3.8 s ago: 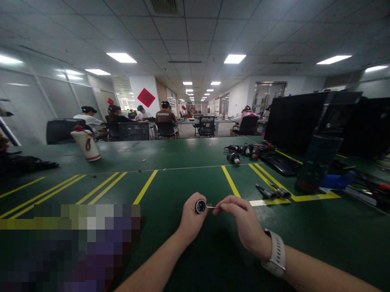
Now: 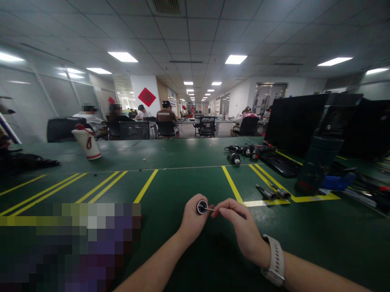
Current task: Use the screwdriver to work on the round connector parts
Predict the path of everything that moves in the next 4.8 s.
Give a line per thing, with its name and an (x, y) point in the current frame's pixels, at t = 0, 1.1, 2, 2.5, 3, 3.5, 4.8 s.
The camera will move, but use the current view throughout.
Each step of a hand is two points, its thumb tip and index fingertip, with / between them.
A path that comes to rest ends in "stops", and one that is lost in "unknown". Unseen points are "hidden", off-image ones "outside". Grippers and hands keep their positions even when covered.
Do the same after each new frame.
small purple-handled screwdriver: (213, 210) (216, 209) (217, 209) (217, 209) (228, 209) (222, 209) (228, 212)
right hand: (220, 208)/(215, 214) (214, 209)/(209, 207) (215, 208)/(211, 205) (215, 208)/(210, 206) (223, 205)/(218, 209) (225, 203)/(220, 210) (225, 210)/(220, 215)

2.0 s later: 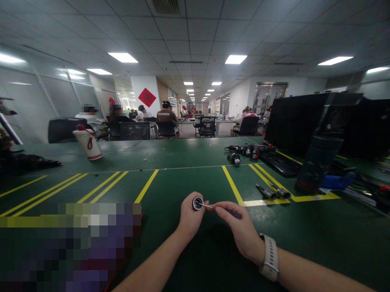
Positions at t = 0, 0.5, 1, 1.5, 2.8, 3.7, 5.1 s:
round metal connector: (197, 203) (199, 204) (204, 206) (205, 207) (205, 209) (208, 212) (208, 213)
small purple-handled screwdriver: (217, 208) (217, 209) (228, 208) (222, 208) (228, 212) (229, 213) (226, 206)
left hand: (209, 203)/(203, 207) (209, 204)/(204, 207) (214, 209)/(209, 205) (218, 211)/(212, 209) (216, 213)/(212, 212) (217, 217)/(214, 215) (218, 219)/(216, 216)
right hand: (215, 208)/(211, 205) (215, 208)/(211, 205) (223, 204)/(218, 209) (225, 202)/(220, 209) (225, 209)/(220, 215) (224, 210)/(220, 217) (227, 202)/(222, 208)

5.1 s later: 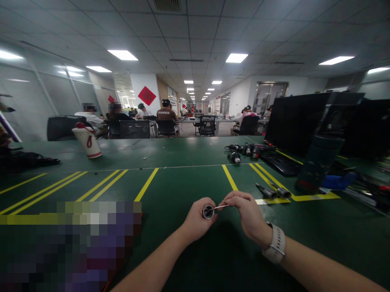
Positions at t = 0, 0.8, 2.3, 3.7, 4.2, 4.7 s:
round metal connector: (208, 212) (210, 211) (208, 211) (208, 210) (217, 200) (248, 183)
small purple-handled screwdriver: (227, 205) (227, 206) (223, 209) (221, 205) (224, 199) (253, 174)
left hand: (218, 218)/(216, 215) (219, 218)/(216, 215) (215, 215)/(214, 215) (216, 216)/(217, 204) (211, 212)/(216, 195) (213, 213)/(215, 196)
right hand: (228, 201)/(223, 206) (228, 200)/(223, 206) (226, 206)/(223, 212) (213, 211)/(213, 210) (222, 207)/(220, 205) (253, 184)/(247, 182)

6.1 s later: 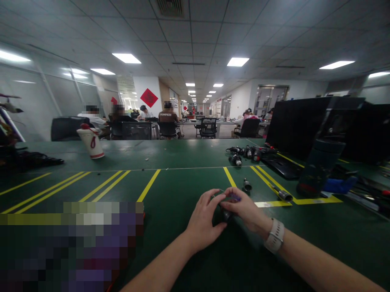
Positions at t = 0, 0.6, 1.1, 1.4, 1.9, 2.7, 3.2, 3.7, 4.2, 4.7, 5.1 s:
round metal connector: (225, 213) (220, 210) (206, 208) (208, 210) (209, 211) (207, 209) stops
small purple-handled screwdriver: (231, 196) (230, 196) (233, 219) (233, 217) (233, 218) (232, 216) (230, 215) stops
left hand: (220, 224)/(226, 198) (219, 217)/(224, 206) (215, 210)/(211, 209) (213, 212)/(212, 212) (212, 210)/(212, 213) (210, 208)/(211, 213) (210, 206)/(209, 211) (208, 206)/(208, 211) (210, 206)/(208, 209) stops
right hand: (222, 202)/(225, 196) (224, 196)/(221, 195) (223, 211)/(227, 229) (223, 207)/(226, 225) (223, 207)/(226, 227) (223, 205)/(226, 223) stops

